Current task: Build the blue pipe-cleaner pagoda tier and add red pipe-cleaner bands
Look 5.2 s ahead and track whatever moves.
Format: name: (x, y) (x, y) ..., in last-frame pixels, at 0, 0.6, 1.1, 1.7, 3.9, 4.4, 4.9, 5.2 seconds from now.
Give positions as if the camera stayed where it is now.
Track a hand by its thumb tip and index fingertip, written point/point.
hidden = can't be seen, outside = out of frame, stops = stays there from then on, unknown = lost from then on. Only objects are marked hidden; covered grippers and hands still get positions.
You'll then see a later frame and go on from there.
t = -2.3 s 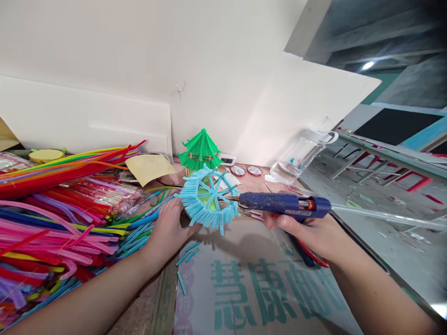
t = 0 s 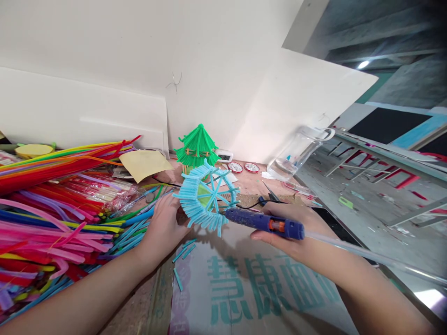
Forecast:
dark blue hot glue gun: (265, 224) (274, 225) (280, 170) (237, 173) stops
short blue pipe-cleaner piece: (178, 279) (178, 279) (178, 279) (178, 279) (234, 211) (228, 216) stops
right hand: (250, 234)/(263, 228) (256, 237)/(269, 232) (266, 176)/(262, 177) (236, 176)/(238, 172) (237, 203)/(235, 205) (229, 208)/(228, 211) stops

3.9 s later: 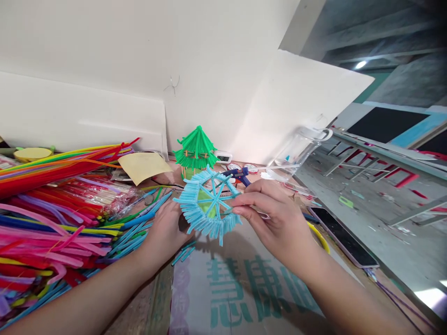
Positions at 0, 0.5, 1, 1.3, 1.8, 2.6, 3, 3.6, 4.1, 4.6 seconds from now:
short blue pipe-cleaner piece: (233, 213) (226, 218) (226, 218) (225, 218) (225, 218) hidden hidden hidden hidden hidden
left hand: (194, 224)/(194, 214) (192, 224)/(193, 216) (193, 223)/(194, 214) (193, 223)/(194, 215) (193, 223)/(192, 217) (194, 219)/(196, 205) (198, 221)/(195, 208) (198, 222)/(197, 208) (171, 209)/(180, 206) (203, 164)/(204, 163)
right hand: (236, 205)/(233, 207) (228, 210)/(227, 213) (227, 211)/(226, 212) (227, 211)/(226, 212) (226, 212)/(226, 213) (233, 206)/(218, 196) (231, 205)/(220, 183) (230, 205)/(220, 185) (249, 178)/(239, 173) (233, 196)/(227, 187)

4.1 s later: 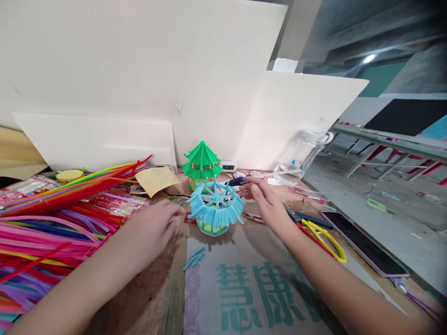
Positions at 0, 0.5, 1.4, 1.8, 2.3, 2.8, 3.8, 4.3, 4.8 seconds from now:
blue pipe-cleaner pagoda tier: (216, 208) (217, 208) (213, 215) (211, 219) (211, 218) (213, 215) stops
left hand: (181, 218)/(188, 215) (207, 175)/(208, 174) (201, 190)/(205, 187) (195, 192)/(200, 195) (199, 194)/(197, 195) (208, 189)/(221, 183) (207, 184)/(205, 187) (209, 181)/(210, 182) (202, 185)/(206, 184)
right hand: (250, 186)/(242, 181) (238, 203)/(232, 195) (229, 223)/(225, 228) (229, 223)/(220, 226) (230, 223)/(221, 225) (231, 224)/(221, 227) (232, 222)/(227, 228) stops

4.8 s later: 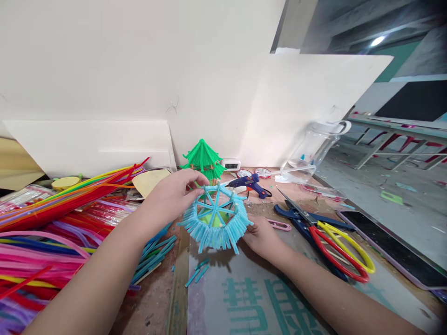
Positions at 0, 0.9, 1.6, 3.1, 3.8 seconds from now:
blue pipe-cleaner pagoda tier: (217, 220) (217, 218) (216, 217) (222, 223) (225, 227)
left hand: (202, 189)/(207, 187) (204, 186)/(204, 189) (201, 182)/(209, 180) (205, 242)/(211, 231) (205, 242)/(215, 226)
right hand: (240, 228)/(236, 236) (239, 227)/(237, 235) (237, 227)/(232, 234) (251, 221)/(245, 212) (252, 215)/(250, 221)

